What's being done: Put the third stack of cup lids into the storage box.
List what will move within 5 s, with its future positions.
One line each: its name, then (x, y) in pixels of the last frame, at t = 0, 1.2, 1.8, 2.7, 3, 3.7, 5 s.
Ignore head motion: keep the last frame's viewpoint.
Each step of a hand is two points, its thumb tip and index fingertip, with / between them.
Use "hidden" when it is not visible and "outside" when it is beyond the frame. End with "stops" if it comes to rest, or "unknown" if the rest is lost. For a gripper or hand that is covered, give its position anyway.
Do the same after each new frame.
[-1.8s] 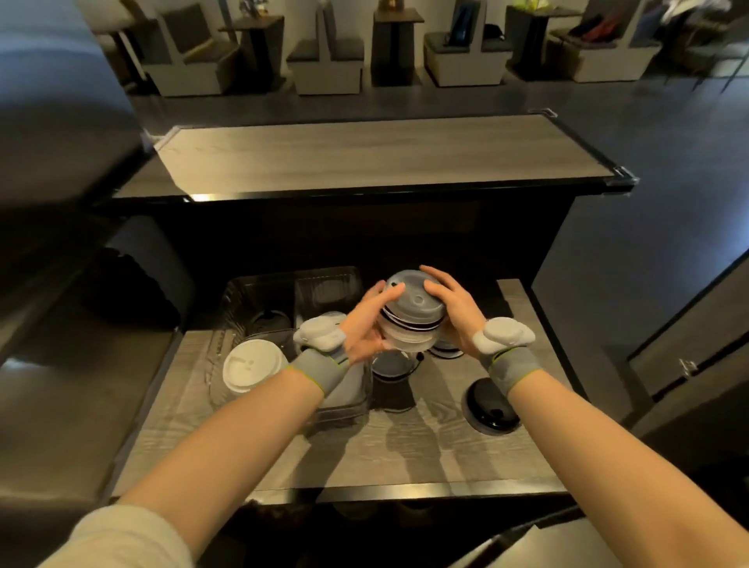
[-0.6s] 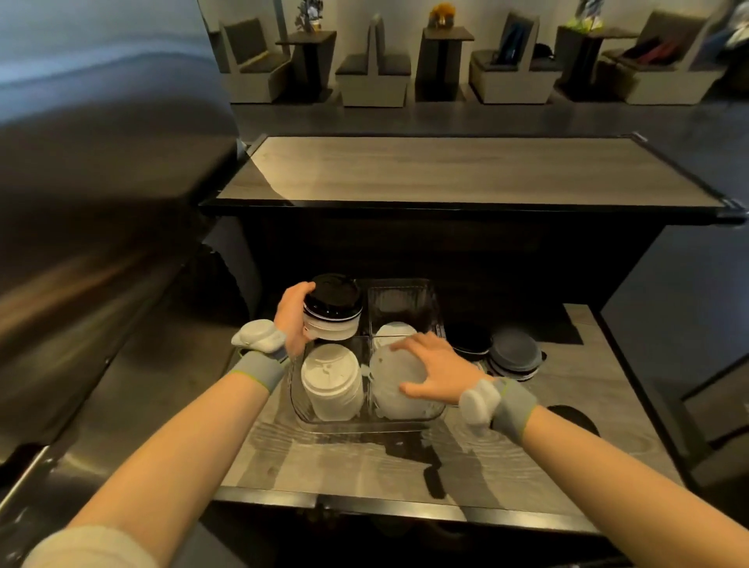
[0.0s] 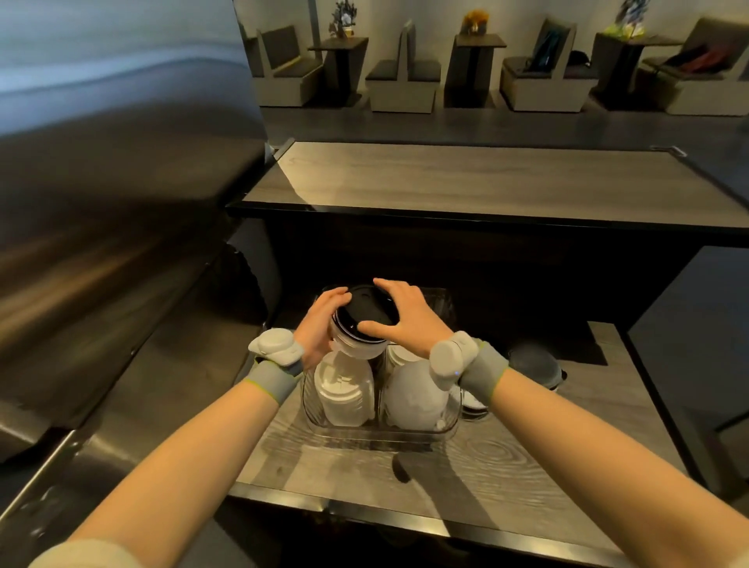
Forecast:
stack of mixed cup lids: (362, 326) (301, 284) (314, 295) (347, 305) (342, 308) (301, 294) (357, 318)
left hand: (348, 295)/(352, 288) (279, 266)/(287, 260) (297, 271)/(309, 263) (332, 276)/(346, 272) (329, 278)/(339, 274) (276, 280)/(275, 269) (335, 307)/(344, 293)
right hand: (358, 324)/(370, 281) (345, 342)/(350, 317) (331, 281)/(340, 260) (348, 291)/(356, 272) (351, 288)/(359, 273) (335, 337)/(347, 311) (421, 411)/(409, 368)

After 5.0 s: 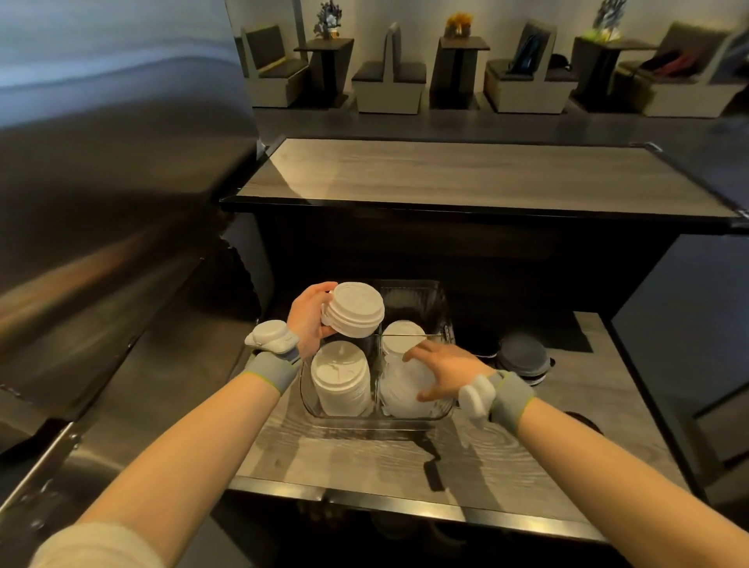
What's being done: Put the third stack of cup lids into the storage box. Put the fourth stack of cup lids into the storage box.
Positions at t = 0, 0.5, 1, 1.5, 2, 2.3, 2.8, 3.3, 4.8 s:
stack of mixed cup lids: (352, 309) (352, 311) (317, 307) (334, 299) (334, 293) (331, 297) (347, 304) (375, 302) hidden
left hand: (330, 299)/(339, 285) (336, 287)/(341, 279) (297, 290)/(296, 283) (309, 286)/(310, 277) (317, 279)/(316, 269) (317, 278)/(319, 272) (329, 289)/(329, 282) (355, 285)/(356, 276) (506, 308)/(501, 313)
right hand: (417, 398)/(404, 357) (349, 312)/(362, 278) (377, 288)/(382, 275) (398, 332)/(408, 321) (325, 307)/(338, 264) (344, 296)/(353, 270) (416, 392)/(400, 345) (365, 319)/(378, 270) (535, 336)/(547, 340)

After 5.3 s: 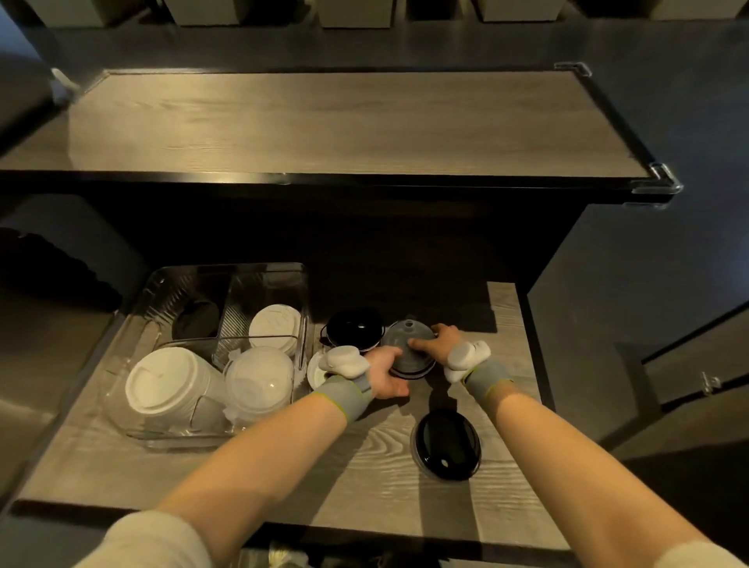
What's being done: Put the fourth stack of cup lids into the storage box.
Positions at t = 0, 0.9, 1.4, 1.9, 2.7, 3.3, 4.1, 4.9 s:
gray-topped stack of cup lids: (408, 348) (402, 322) (270, 288) (177, 282) (182, 292) (166, 302) (113, 278) (159, 274)
translucent cup lid: hidden hidden hidden (204, 265) (249, 360) (257, 386) stops
left hand: (417, 366)/(392, 354) (398, 321)/(404, 321) (249, 252)/(283, 269) (161, 256)/(192, 259) (154, 273)/(187, 272) (149, 266)/(183, 276) (72, 253)/(114, 260) (143, 247)/(162, 250)
right hand: (404, 341)/(430, 331) (411, 312)/(404, 314) (259, 298)/(276, 256) (180, 276)/(207, 257) (236, 391)/(225, 334) (147, 313)/(181, 263) (180, 334)/(194, 303) (225, 250)/(229, 239)

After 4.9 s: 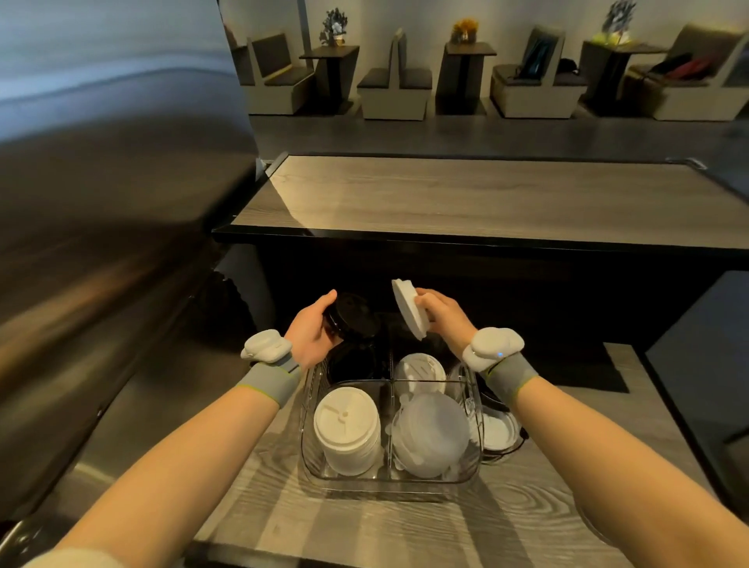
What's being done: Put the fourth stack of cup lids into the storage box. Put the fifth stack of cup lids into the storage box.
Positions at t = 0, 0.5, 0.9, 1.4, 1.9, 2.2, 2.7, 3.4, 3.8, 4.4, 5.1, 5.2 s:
gray-topped stack of cup lids: (351, 317) (367, 313) (353, 324) (349, 354) hidden hidden hidden hidden hidden hidden hidden hidden
black-topped stack of cup lids: (501, 384) (501, 384) (501, 384) (501, 384) (501, 384) (501, 384) (501, 383) (501, 398) (521, 377) hidden hidden hidden
stack of white and black cup lids: (499, 431) (499, 431) (499, 431) (499, 431) (499, 431) (499, 431) (499, 431) (501, 428) (524, 396) (507, 319) (393, 326) (386, 331)
white cup lid: (410, 308) (419, 371) stops
left hand: (339, 294)/(352, 296) (346, 295)/(358, 298) (335, 307)/(341, 311) (300, 310)/(303, 306) (370, 302)/(375, 302) (496, 330)/(506, 338) (510, 428)/(503, 455) (505, 431)/(501, 426) (517, 379)/(518, 379) (489, 298)/(470, 312) (377, 294)/(403, 309) (377, 299)/(397, 309)
right hand: (415, 299)/(406, 290) (402, 335)/(411, 337) (343, 348)/(363, 294) (338, 376)/(357, 330) (442, 315)/(443, 318) (522, 366)/(506, 352) (517, 411)/(501, 380) (527, 428)/(514, 421) (529, 376)/(516, 367) (516, 299)/(497, 300) (393, 306)/(401, 288) (396, 300)/(393, 295)

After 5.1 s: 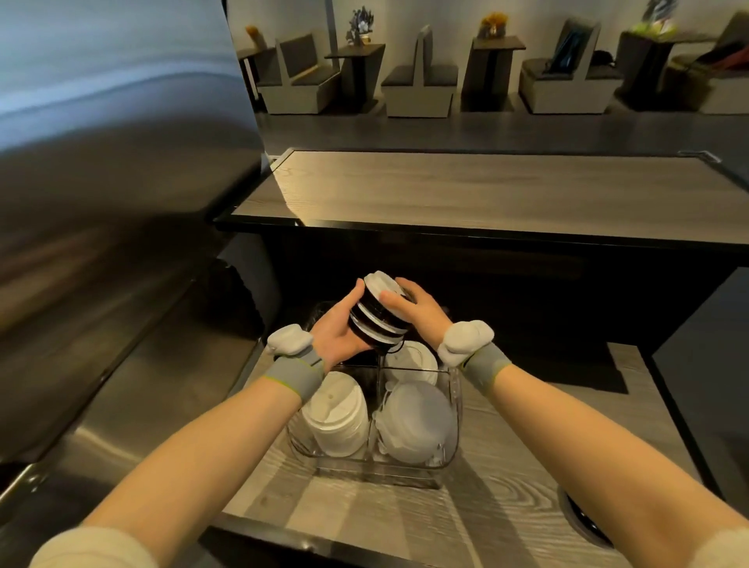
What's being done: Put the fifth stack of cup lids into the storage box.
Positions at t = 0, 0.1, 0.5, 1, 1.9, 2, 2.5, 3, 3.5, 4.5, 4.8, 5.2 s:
stack of white and black cup lids: (379, 314) (372, 318) (310, 307) (304, 319) (320, 315) (299, 308) (295, 306) (324, 315) (339, 315) (334, 315) (293, 302) (299, 302)
white cup lid: hidden (386, 292) (359, 325) (331, 396) stops
left hand: (364, 282)/(390, 298) (364, 288)/(384, 298) (299, 284)/(315, 288) (290, 296)/(313, 304) (307, 297)/(325, 295) (285, 290)/(298, 291) (279, 285)/(291, 291) (325, 291)/(334, 294) (329, 295)/(346, 297) (322, 300)/(330, 303) (279, 287)/(289, 288) (281, 283)/(297, 286)
right hand: (378, 295)/(391, 279) (382, 289)/(383, 286) (354, 330)/(358, 308) (327, 421)/(324, 381) (351, 301)/(363, 290) (346, 315)/(369, 294) (333, 339)/(343, 317) (364, 292)/(372, 280) (396, 346)/(408, 339) (369, 306)/(364, 308) (340, 343)/(352, 313) (335, 325)/(340, 307)

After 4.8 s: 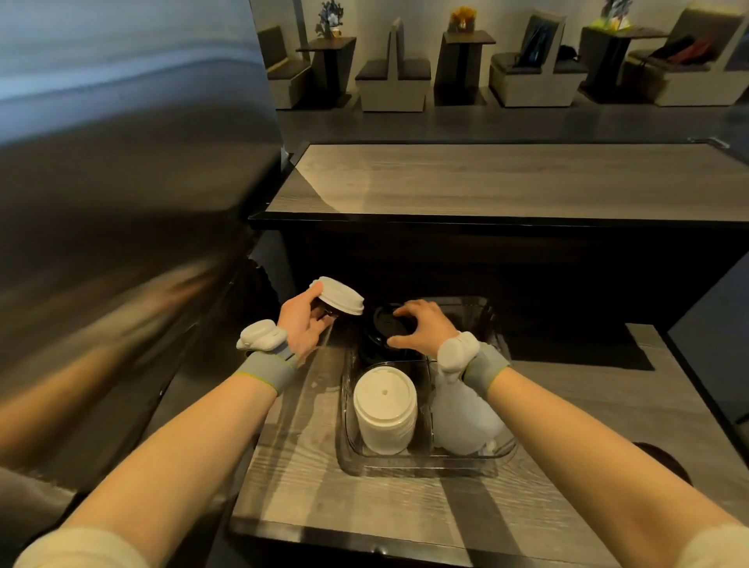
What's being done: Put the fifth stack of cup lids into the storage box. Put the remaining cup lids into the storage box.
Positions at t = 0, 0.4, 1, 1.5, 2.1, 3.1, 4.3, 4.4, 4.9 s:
stack of white and black cup lids: (337, 300) (345, 300) (390, 295) (412, 305) (385, 332) hidden hidden hidden hidden
black cup lid with clear lid: (664, 461) (664, 461) (664, 461) (664, 461) (664, 461) (664, 461) (623, 375) (612, 352) (479, 298)
left hand: (323, 285)/(328, 286) (326, 281)/(337, 283) (383, 275)/(391, 282) (394, 293)/(404, 292) (325, 295)/(329, 297) (601, 354)/(611, 361) (595, 367)/(609, 361) (581, 345)/(598, 341) (429, 293)/(444, 289)
right hand: (388, 339)/(394, 309) (381, 322)/(381, 303) (442, 324)/(447, 304) (439, 303)/(436, 297) (383, 352)/(388, 312) (642, 411)/(638, 409) (592, 388)/(579, 340) (581, 364)/(577, 316) (466, 318)/(469, 280)

